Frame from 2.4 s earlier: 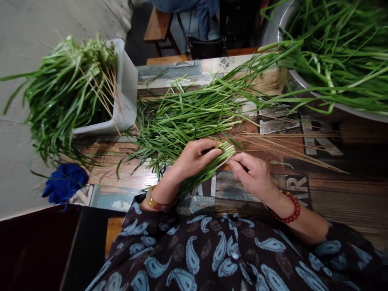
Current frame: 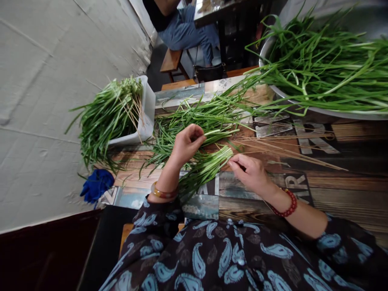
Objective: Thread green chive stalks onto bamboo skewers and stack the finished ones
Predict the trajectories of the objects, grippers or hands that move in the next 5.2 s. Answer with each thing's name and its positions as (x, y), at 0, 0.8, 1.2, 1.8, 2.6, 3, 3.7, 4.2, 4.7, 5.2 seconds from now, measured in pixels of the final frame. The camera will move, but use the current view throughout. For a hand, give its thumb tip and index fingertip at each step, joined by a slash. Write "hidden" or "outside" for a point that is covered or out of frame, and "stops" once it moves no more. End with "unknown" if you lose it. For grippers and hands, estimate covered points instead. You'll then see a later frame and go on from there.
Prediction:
single chive stalk: (204, 136) (213, 143) (214, 142) (213, 142) (214, 143) (214, 144) (217, 148) hidden hidden hidden
left hand: (205, 138)/(204, 137) (216, 143)/(218, 145) (216, 143)/(218, 145) (217, 142)/(219, 144) (217, 143)/(218, 145) (217, 144)/(218, 147) (221, 149)/(224, 151) (224, 151)/(224, 157) (221, 133)/(225, 133) (225, 129)/(223, 129)

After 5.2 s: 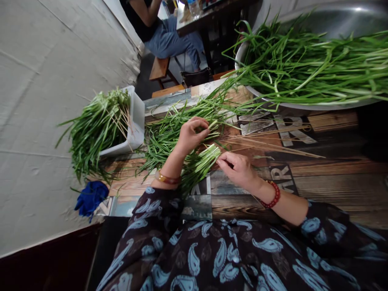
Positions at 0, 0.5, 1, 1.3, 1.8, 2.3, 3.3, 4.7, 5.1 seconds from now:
single chive stalk: (209, 128) (202, 142) (202, 144) (202, 144) (202, 144) (203, 145) (205, 147) hidden hidden
left hand: (211, 131)/(209, 131) (204, 143)/(208, 144) (204, 144)/(206, 148) (204, 144)/(205, 147) (204, 144)/(204, 148) (205, 146)/(204, 149) (207, 149)/(207, 153) (191, 140)/(195, 137) (191, 137)/(194, 139)

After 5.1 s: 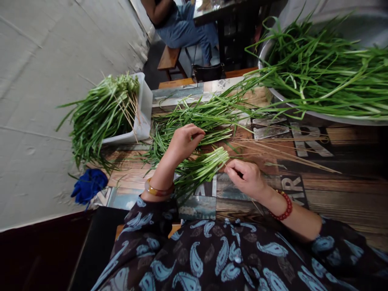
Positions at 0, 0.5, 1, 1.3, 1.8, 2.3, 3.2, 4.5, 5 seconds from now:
single chive stalk: hidden hidden hidden (199, 138) (206, 142) (204, 139) (211, 143) (214, 146) hidden
left hand: (202, 135)/(205, 136) (200, 141)/(201, 141) (202, 143)/(201, 144) (198, 135)/(201, 137) (204, 142)/(205, 143) (207, 141)/(206, 142) (214, 144)/(214, 147) (217, 147)/(215, 153) (211, 139)/(215, 139)

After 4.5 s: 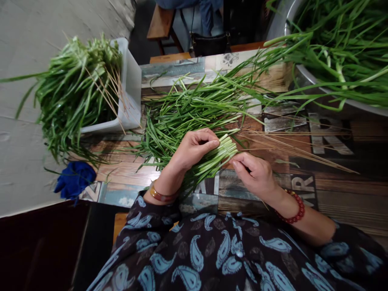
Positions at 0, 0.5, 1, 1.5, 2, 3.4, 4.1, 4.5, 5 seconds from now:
single chive stalk: hidden hidden (227, 131) (217, 123) (215, 134) (217, 139) stops
left hand: (223, 143)/(220, 149) (216, 132)/(220, 131) (225, 131)/(227, 133) (221, 127)/(216, 127) (220, 137)/(219, 139) (220, 139)/(218, 143) (221, 140)/(219, 144) (221, 140)/(220, 145) (220, 142)/(217, 147)

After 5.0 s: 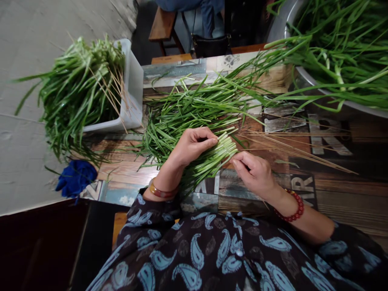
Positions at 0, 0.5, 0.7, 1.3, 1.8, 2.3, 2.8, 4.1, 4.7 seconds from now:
bamboo skewer threaded with chives: (214, 158) (209, 157) (211, 155) (208, 165) (210, 158) (218, 157) stops
left hand: (220, 141)/(218, 146) (226, 153)/(227, 145) (230, 148)/(226, 143) (226, 162)/(225, 148) (221, 147)/(225, 143) (234, 141)/(236, 145) (232, 143)/(236, 147) (231, 143)/(229, 148) (235, 149)/(237, 151)
right hand: (235, 161)/(232, 167) (235, 154)/(229, 157) (242, 150)/(237, 151) (258, 140)/(251, 143) (248, 143)/(244, 144) (250, 146)/(243, 146) (246, 146)/(242, 150) (246, 147)/(242, 153) (251, 148)/(244, 151)

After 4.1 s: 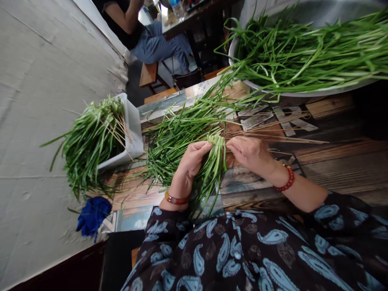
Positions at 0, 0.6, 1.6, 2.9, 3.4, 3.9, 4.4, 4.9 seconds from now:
bamboo skewer threaded with chives: (213, 160) (211, 160) (213, 160) (213, 168) stops
single chive stalk: hidden hidden hidden hidden (214, 134) (207, 144) (207, 149) (206, 149)
left hand: (215, 145)/(216, 150) (217, 149)/(223, 151) (211, 142)/(217, 148) (206, 143)/(211, 142) (212, 139)/(214, 141) (210, 146)/(211, 145) (210, 149)/(210, 152) (211, 150)/(209, 152)
right hand: (228, 146)/(228, 152) (232, 146)/(229, 150) (230, 147)/(228, 151) (227, 166)/(232, 168) (222, 162)/(226, 163) (225, 159)/(221, 153) (225, 157)/(223, 155) (225, 157)/(223, 155)

